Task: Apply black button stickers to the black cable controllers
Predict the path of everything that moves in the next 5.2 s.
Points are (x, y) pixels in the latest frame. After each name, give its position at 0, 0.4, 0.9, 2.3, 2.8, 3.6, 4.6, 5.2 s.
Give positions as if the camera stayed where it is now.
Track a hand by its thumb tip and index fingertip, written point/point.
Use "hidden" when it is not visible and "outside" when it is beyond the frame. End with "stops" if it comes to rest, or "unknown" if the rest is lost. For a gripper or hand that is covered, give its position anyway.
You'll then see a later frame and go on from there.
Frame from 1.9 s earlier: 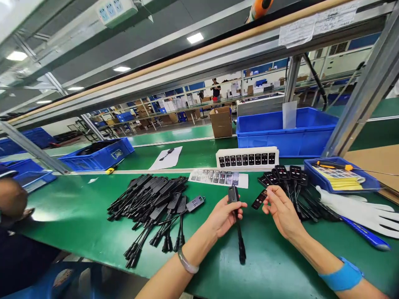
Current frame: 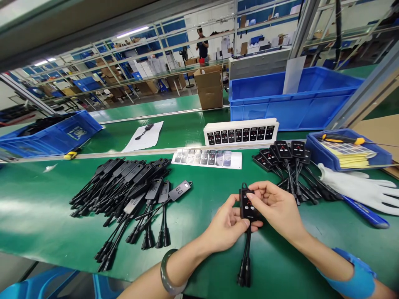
black cable controller: (247, 204) (242, 203) (240, 202) hidden hidden hidden hidden hidden
black cable controller: (180, 190) (180, 190) (180, 190) (180, 190) (189, 178) (243, 200) (245, 201) (233, 194)
black button sticker: (249, 204) (242, 203) (239, 198) hidden hidden hidden hidden hidden
black button sticker: (227, 159) (227, 159) (227, 159) (228, 157) (247, 182) (245, 200) (246, 202) (233, 191)
left hand: (259, 220)/(250, 204) (240, 199)/(242, 202) (244, 200)/(241, 195) (220, 180)/(209, 165) (193, 182)/(187, 179) (253, 219)/(246, 200) (254, 217)/(248, 202) (233, 191)/(235, 186)
right hand: (249, 194)/(251, 187) (240, 204)/(238, 184) (243, 200)/(235, 181) (232, 146)/(235, 150) (258, 174)/(260, 176) (245, 187)/(246, 190) (245, 187)/(248, 180) (236, 197)/(231, 178)

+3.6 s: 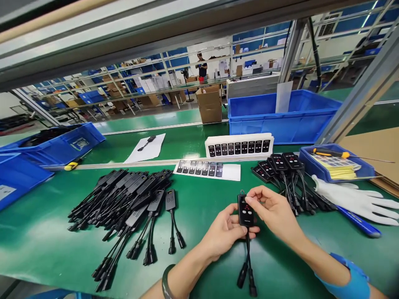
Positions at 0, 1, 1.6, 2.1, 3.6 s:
black cable controller: (246, 210) (247, 211) (235, 204) (234, 204) (267, 165)
black button sticker: (247, 210) (248, 212) (235, 202) (234, 203) (267, 164)
left hand: (256, 228)/(248, 211) (257, 226)/(250, 212) (236, 202)/(237, 197) (236, 201)/(235, 198) (218, 191)/(215, 176)
right hand: (247, 198)/(248, 201) (246, 198)/(249, 191) (238, 207)/(232, 189) (240, 209)/(228, 192) (267, 172)/(267, 160)

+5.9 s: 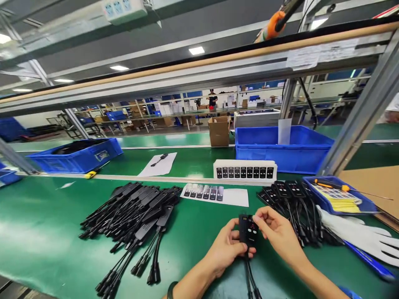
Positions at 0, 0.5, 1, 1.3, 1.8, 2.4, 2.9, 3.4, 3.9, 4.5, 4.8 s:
black cable controller: (245, 230) (251, 232) (252, 232) (253, 233) (244, 226) (240, 222) (284, 190) hidden hidden hidden hidden
black cable controller: hidden hidden hidden hidden hidden hidden hidden hidden (172, 195) (211, 212) (237, 224)
black button sticker: (252, 227) (252, 233) (253, 233) (253, 234) (243, 227) (239, 220) hidden hidden hidden hidden hidden
black button sticker: (220, 194) (220, 194) (220, 194) (220, 194) (220, 194) (220, 194) (220, 194) (220, 194) (249, 207) (248, 218) (253, 225)
left hand: (252, 250)/(247, 226) (256, 256)/(252, 229) (257, 255)/(252, 230) (257, 254)/(252, 230) (240, 225)/(246, 223) (240, 218)/(239, 215) (214, 209)/(211, 199) (210, 210)/(211, 202) (170, 201)/(172, 191) unknown
right hand: (253, 215)/(255, 220) (250, 219)/(253, 225) (250, 220)/(254, 225) (250, 220)/(253, 225) (237, 247)/(237, 216) (239, 229)/(236, 208) (286, 189)/(286, 186) (223, 189)/(224, 190) (258, 201)/(257, 203) (258, 211)/(258, 216) (256, 213)/(259, 217)

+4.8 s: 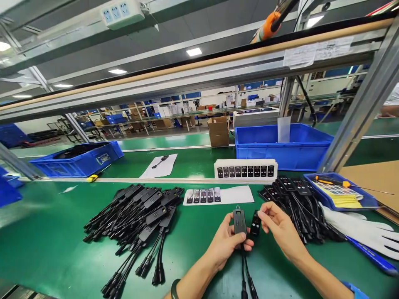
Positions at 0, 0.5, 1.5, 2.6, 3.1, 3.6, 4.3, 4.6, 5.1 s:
black cable controller: (239, 223) (250, 230) (252, 230) (244, 215) (278, 181) hidden hidden hidden hidden
black cable controller: hidden hidden hidden hidden hidden hidden (164, 202) (211, 204) (246, 228)
black button sticker: (256, 223) (252, 228) (253, 230) (244, 213) hidden hidden hidden hidden hidden
black button sticker: (217, 195) (217, 195) (217, 195) (217, 195) (217, 195) (217, 195) (242, 217) (248, 216) (257, 224)
left hand: (251, 234)/(242, 219) (258, 251)/(252, 223) (259, 246)/(253, 225) (239, 214)/(241, 208) (220, 217)/(222, 206) (209, 217)/(207, 200) (160, 209)/(158, 206) (221, 209)/(212, 204) (254, 243)/(245, 221)
right hand: (258, 211)/(261, 215) (252, 217)/(255, 220) (252, 217)/(255, 214) (249, 224)/(246, 203) (279, 184)/(276, 176) (220, 189)/(219, 191) (253, 213)/(252, 215) (258, 210)/(257, 215) (259, 209)/(262, 215)

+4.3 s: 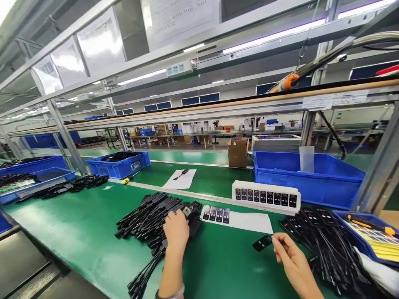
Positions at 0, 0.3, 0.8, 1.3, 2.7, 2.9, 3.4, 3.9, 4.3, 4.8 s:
black cable controller: (186, 213) (231, 223) (267, 255) (273, 257) (263, 253) (263, 251) (259, 245) (282, 226) hidden hidden
black button sticker: (262, 243) (268, 242) (279, 252) (274, 256) (263, 252) (263, 252) (259, 244) hidden hidden hidden
left hand: (183, 218)/(181, 215) (241, 229)/(232, 223) (276, 273)/(266, 248) (281, 280)/(271, 250) (261, 245)/(263, 248) (260, 243)/(261, 245) (262, 243)/(260, 243) (242, 243)/(243, 232) (229, 236)/(232, 223) (216, 228)/(218, 213)
right hand: (274, 241)/(273, 244) (279, 237)/(278, 243) (281, 236)/(284, 244) (273, 241)/(276, 248) (261, 261)/(257, 240) (261, 267)/(258, 232) (263, 255)/(258, 232) (288, 237)/(279, 225) (233, 211)/(234, 211) (237, 210)/(237, 216)

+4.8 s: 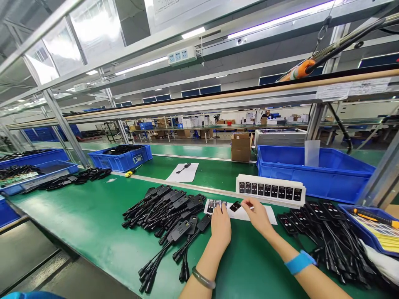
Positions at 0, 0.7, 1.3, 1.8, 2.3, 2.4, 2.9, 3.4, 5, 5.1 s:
black cable controller: (204, 223) (247, 227) (273, 249) (275, 249) (276, 250) (276, 250) (273, 248) (267, 243) hidden hidden
black button sticker: (236, 206) (277, 238) (278, 246) (278, 247) (279, 248) (279, 248) (275, 245) (269, 239) hidden hidden
black button sticker: (224, 207) (224, 207) (224, 207) (224, 207) (224, 207) (224, 207) (224, 207) (224, 207) (236, 199) (250, 207)
left hand: (221, 219)/(223, 206) (258, 230)/(250, 224) (286, 267)/(273, 239) (286, 263)/(274, 238) (287, 262)/(276, 238) (287, 262)/(276, 239) (276, 251)/(272, 240) (272, 238)/(266, 237) (258, 240)/(253, 218) (228, 222)/(227, 211)
right hand: (242, 203)/(242, 208) (286, 229)/(286, 235) (279, 233)/(281, 237) (278, 233)/(281, 239) (278, 233)/(282, 239) (278, 233)/(282, 239) (273, 240)/(273, 229) (273, 241)/(266, 223) (244, 195)/(243, 197) (259, 204)/(259, 206)

